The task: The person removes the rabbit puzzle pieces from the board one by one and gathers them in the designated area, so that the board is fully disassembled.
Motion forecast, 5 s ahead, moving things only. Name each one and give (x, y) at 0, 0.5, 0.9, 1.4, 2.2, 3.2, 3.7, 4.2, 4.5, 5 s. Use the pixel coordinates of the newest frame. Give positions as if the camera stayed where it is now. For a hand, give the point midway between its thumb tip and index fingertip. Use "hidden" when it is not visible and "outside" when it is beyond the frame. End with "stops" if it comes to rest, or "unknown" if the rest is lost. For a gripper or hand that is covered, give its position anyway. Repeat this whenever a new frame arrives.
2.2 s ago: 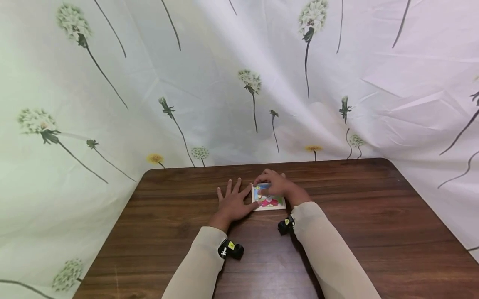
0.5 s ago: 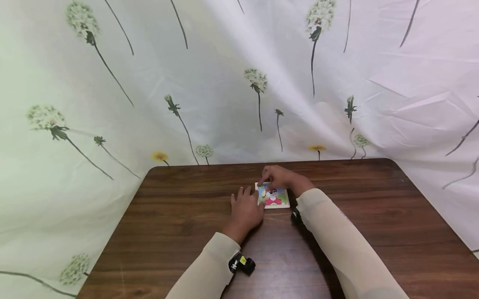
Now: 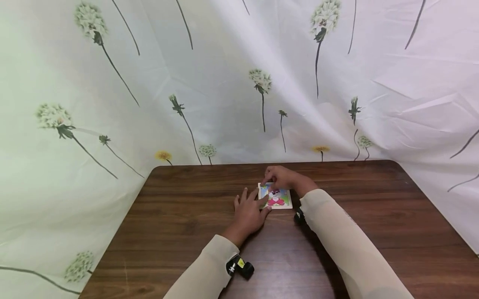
blue and green corner puzzle piece: (264, 188) (264, 188) (264, 188) (264, 187) (264, 187) (265, 186) (268, 185) (282, 185) (288, 188) (298, 189)
right hand: (256, 188) (256, 188) (256, 188) (254, 188) (256, 187) (257, 183) (259, 181) (273, 181) (278, 182) (287, 184)

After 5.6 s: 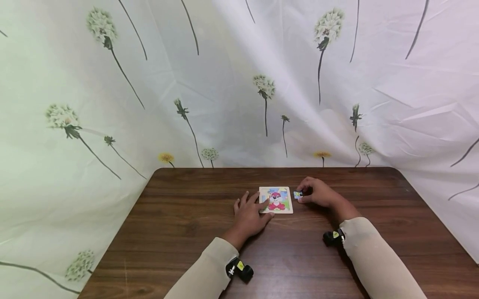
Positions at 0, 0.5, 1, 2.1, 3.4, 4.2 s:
right hand: (287, 196) (287, 195) (278, 187) (263, 192) (264, 191) (268, 187)

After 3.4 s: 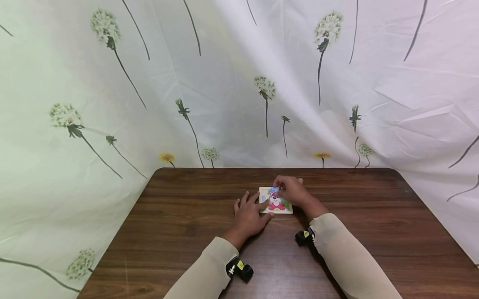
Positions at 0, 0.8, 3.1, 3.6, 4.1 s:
blue and pink edge puzzle piece: (274, 191) (278, 189) (312, 194) stops
right hand: (264, 192) (268, 187) (302, 187) (297, 186) (289, 186)

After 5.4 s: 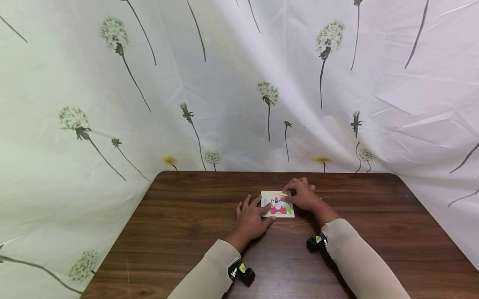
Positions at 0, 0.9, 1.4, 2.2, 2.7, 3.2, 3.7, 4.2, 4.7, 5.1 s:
blue and yellow corner puzzle piece: (285, 195) (285, 195) (284, 194) (295, 197) (307, 196) (318, 196) (324, 197) (328, 198) stops
right hand: (273, 195) (273, 195) (271, 194) (282, 191) (295, 190) (306, 190) (312, 190) (316, 191) stops

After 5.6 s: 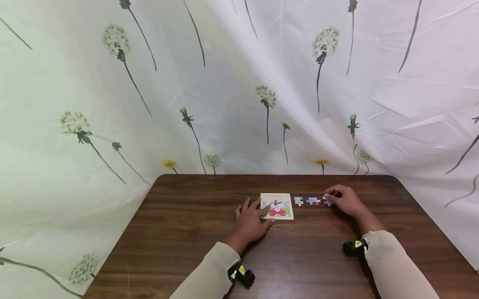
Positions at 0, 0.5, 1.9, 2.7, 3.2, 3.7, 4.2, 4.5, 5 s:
left hand: (263, 212) (260, 210) (259, 215) (256, 211) (256, 211) (256, 211) (256, 211) (264, 221) (273, 226)
right hand: (315, 194) (309, 190) (268, 193) (259, 198) (256, 202) stops

